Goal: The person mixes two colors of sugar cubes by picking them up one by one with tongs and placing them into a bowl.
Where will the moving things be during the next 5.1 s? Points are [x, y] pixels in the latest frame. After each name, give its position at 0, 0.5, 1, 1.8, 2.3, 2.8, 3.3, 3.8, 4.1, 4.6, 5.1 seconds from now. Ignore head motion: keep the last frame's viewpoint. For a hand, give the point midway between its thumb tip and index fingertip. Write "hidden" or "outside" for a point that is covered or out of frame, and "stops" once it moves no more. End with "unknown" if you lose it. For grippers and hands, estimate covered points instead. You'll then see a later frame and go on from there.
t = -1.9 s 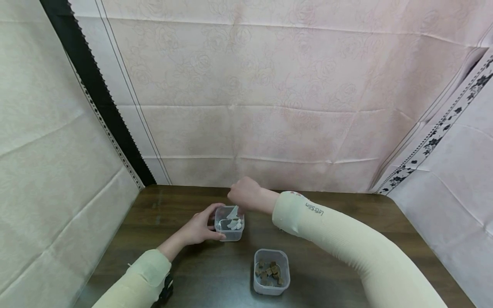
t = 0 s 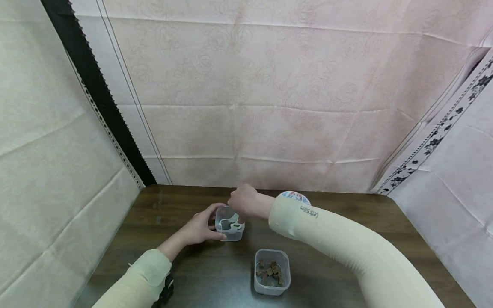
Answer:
white plastic tongs: [235, 218] [235, 218] [239, 212] [263, 202] [292, 196] [307, 198] [308, 200] [289, 198] [271, 203] [249, 207] [242, 212]
white sugar cube: hidden hidden [228, 220] [250, 207] [279, 199] hidden hidden hidden hidden hidden hidden
right hand: [237, 215] [238, 214] [244, 212] [275, 205] [303, 199] [316, 200] [316, 201] [298, 200] [281, 205] [259, 210] [247, 212]

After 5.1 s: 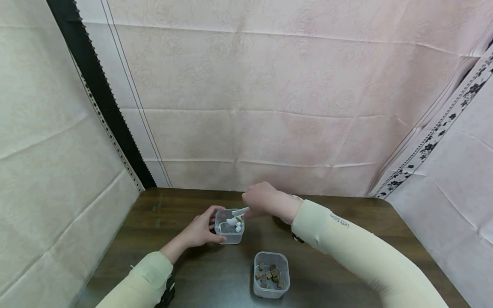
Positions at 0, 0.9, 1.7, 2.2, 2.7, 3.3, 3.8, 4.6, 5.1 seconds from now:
white plastic tongs: [242, 214] [236, 223] [234, 220] [233, 225] [231, 225] [232, 224] [233, 224] [244, 210] [271, 204]
white sugar cube: hidden hidden hidden hidden hidden hidden hidden [234, 214] [260, 206]
right hand: [247, 214] [238, 216] [236, 218] [236, 215] [233, 219] [235, 219] [235, 219] [253, 213] [281, 208]

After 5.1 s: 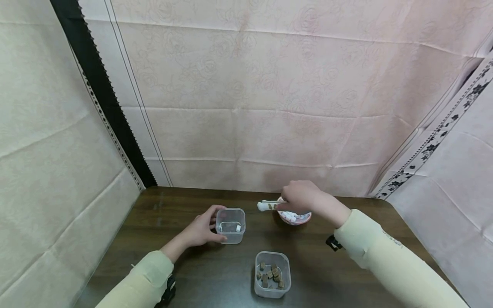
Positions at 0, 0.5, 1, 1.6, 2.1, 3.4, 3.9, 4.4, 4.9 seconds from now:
white plastic tongs: [273, 204] [298, 204] [307, 208] [305, 209] [291, 204] [240, 212] [236, 219] [235, 223] [236, 224]
white sugar cube: [261, 205] [287, 205] hidden hidden hidden hidden hidden hidden hidden
right hand: [283, 208] [306, 208] [314, 211] [312, 213] [298, 207] [246, 210] [239, 212] [237, 216] [238, 217]

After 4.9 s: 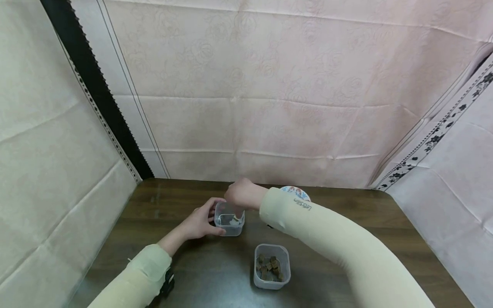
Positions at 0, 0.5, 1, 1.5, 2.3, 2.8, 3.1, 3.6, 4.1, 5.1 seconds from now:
white plastic tongs: [235, 218] [238, 209] [259, 200] [290, 194] [307, 195] [308, 195] [302, 197] [294, 212] [290, 238] [283, 259]
white sugar cube: [234, 217] [232, 215] [247, 205] [278, 197] hidden hidden hidden hidden hidden hidden
left hand: [224, 216] [224, 216] [223, 216] [223, 216] [223, 216] [223, 214] [218, 212] [219, 225] [246, 252] [266, 262]
right hand: [236, 211] [245, 206] [268, 201] [300, 196] [312, 197] [315, 198] [312, 199] [305, 217] [307, 243] [297, 264]

